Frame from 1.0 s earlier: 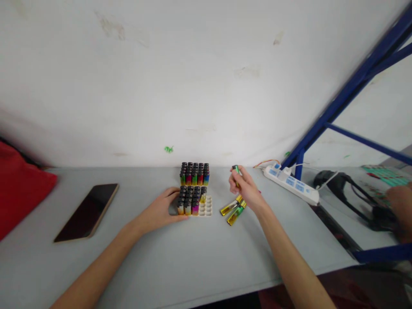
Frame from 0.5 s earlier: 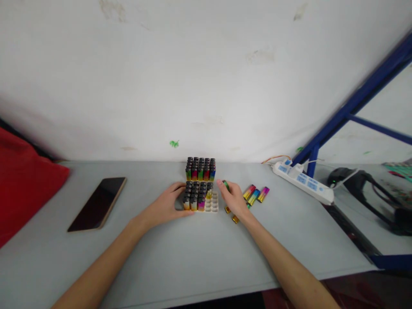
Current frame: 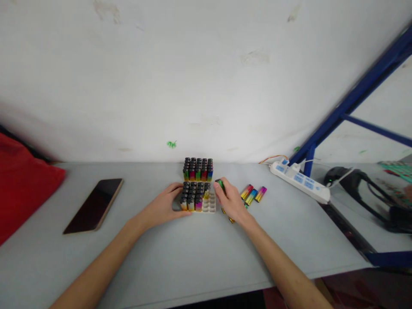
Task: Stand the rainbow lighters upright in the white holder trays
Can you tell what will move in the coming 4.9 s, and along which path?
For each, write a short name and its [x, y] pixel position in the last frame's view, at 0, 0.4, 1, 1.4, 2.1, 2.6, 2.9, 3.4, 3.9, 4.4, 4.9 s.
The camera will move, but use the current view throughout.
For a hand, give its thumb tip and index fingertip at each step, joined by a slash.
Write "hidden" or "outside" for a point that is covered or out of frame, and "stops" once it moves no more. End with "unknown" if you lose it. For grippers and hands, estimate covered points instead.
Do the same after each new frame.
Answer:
green and gold lighter: [221, 186] [213, 194] [207, 197] [207, 197] [207, 197] [207, 197] [207, 197] [207, 197] hidden hidden hidden
purple and gold lighter: [261, 194] [261, 194] [261, 193] [262, 192] [223, 188] [223, 192] [223, 192] [222, 195] [207, 200] stops
right hand: [212, 183]/[216, 193] [206, 193]/[216, 203] [242, 177]/[243, 184] [258, 187]/[260, 186] [212, 182]/[218, 195] [213, 186]/[223, 197] [213, 189]/[222, 198] [212, 190]/[221, 201] [207, 202]/[210, 204] [222, 187]/[224, 190] [249, 188]/[251, 191]

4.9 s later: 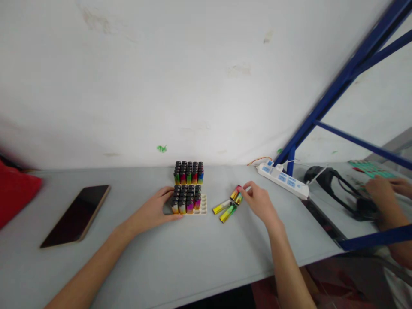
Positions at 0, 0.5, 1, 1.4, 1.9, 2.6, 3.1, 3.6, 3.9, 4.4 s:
green and gold lighter: [227, 214] [238, 214] [239, 203] [215, 188] [211, 190] [199, 203] [195, 202] [193, 207] stops
red and gold lighter: [236, 192] [236, 192] [236, 192] [236, 192] [236, 192] [236, 192] [236, 192] [235, 188] [226, 183] hidden
right hand: [238, 189]/[240, 192] [237, 209]/[238, 195] [235, 193]/[236, 189] [206, 178]/[216, 191] [204, 186]/[207, 197] [197, 205]/[198, 208] [195, 211]/[204, 213] [231, 189]/[234, 186] [222, 185]/[220, 183] unknown

